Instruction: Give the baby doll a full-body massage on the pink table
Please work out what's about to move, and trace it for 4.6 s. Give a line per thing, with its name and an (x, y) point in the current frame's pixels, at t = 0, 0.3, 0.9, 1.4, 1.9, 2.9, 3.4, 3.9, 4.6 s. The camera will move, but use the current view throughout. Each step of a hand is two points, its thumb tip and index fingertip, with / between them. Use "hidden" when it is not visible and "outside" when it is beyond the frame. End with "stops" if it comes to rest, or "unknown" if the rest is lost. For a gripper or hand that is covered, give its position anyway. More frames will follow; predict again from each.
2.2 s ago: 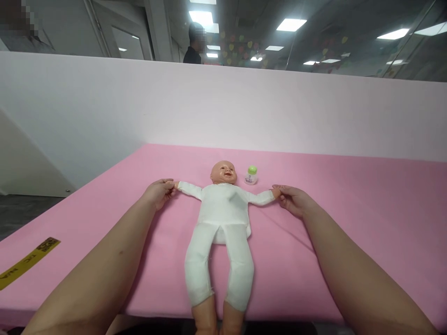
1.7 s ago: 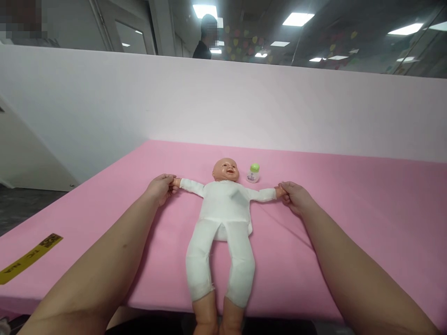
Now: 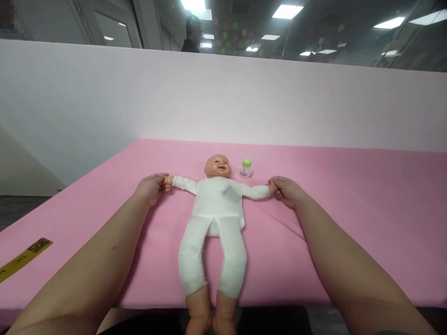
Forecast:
left hand: (168, 177)/(168, 175) (168, 180)/(168, 175) (169, 176)/(168, 176) (169, 179)/(168, 174) (167, 178)/(169, 175) (167, 178)/(168, 175) (170, 177)/(168, 176) (167, 180)/(168, 176) (188, 182)/(188, 182)
right hand: (272, 179)/(271, 183) (272, 183)/(270, 181) (271, 180)/(272, 184) (275, 187)/(272, 180) (273, 178)/(275, 183) (273, 179)/(272, 182) (273, 184)/(272, 181) (273, 178)/(273, 180) (258, 184)/(258, 183)

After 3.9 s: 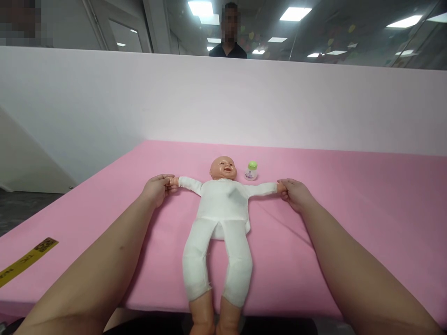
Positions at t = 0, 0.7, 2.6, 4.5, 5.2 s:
left hand: (172, 181)/(173, 177) (193, 183)/(193, 183) (203, 185)/(204, 178) (199, 183)/(196, 178) (205, 188)/(208, 180)
right hand: (279, 182)/(280, 184) (264, 187)/(264, 186) (255, 187)/(255, 174) (251, 193)/(249, 179) (246, 197)/(240, 184)

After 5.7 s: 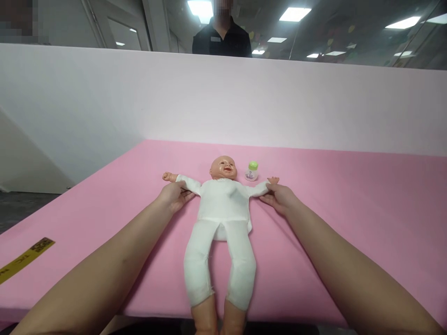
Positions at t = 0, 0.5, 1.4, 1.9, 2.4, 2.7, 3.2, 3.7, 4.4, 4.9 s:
left hand: (188, 185)/(187, 180) (196, 180)/(195, 177) (207, 186)/(207, 183) (180, 178)/(179, 179) unknown
right hand: (267, 184)/(267, 182) (260, 185)/(270, 168) (248, 195)/(245, 183) (270, 184)/(270, 180) (267, 180)/(275, 166) (243, 205)/(235, 194) (245, 199)/(241, 188) (269, 183)/(270, 183) (241, 205)/(232, 197) (247, 195)/(244, 183)

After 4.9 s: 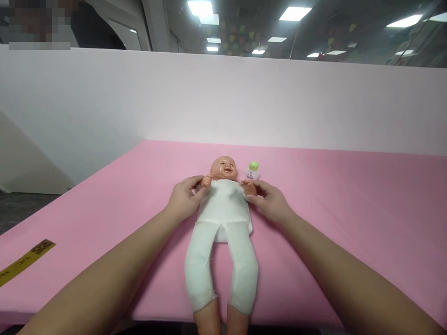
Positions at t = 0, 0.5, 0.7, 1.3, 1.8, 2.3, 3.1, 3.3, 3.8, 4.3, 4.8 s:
left hand: (210, 186)/(210, 182) (180, 180)/(179, 178) (180, 182)/(178, 179) (209, 186)/(211, 177) (214, 194)/(219, 189) (175, 183)/(170, 176) (193, 290)/(195, 248) outside/(205, 289) (156, 283)/(154, 248) (191, 254)/(182, 219) (215, 211)/(207, 189)
right hand: (248, 196)/(245, 184) (273, 182)/(275, 179) (272, 186)/(273, 184) (250, 196)/(246, 182) (241, 205)/(232, 196) (270, 184)/(272, 180) (268, 185)/(272, 181) (268, 185)/(273, 181) (270, 181)/(275, 177) (245, 189)/(246, 176) (234, 201)/(226, 196)

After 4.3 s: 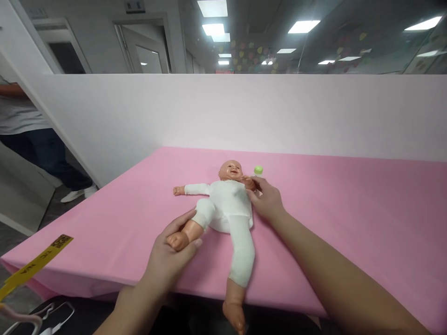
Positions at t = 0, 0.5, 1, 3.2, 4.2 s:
left hand: (200, 237)/(193, 211) (221, 206)/(214, 188) (195, 247)/(187, 218) (188, 274)/(185, 244) (223, 211)/(218, 191)
right hand: (249, 190)/(250, 178) (239, 200)/(231, 196) (271, 183)/(278, 177) (274, 185)/(280, 180) (238, 201)/(230, 197)

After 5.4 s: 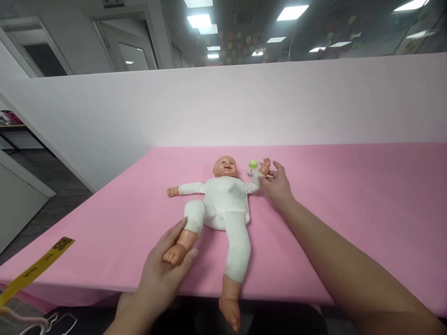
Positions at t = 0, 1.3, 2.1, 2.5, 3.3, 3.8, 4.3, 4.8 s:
left hand: (194, 248)/(185, 219) (180, 268)/(176, 237) (205, 223)/(197, 199) (215, 207)/(207, 189) (191, 275)/(185, 245) (202, 235)/(196, 209) (217, 210)/(212, 191) (193, 261)/(187, 230)

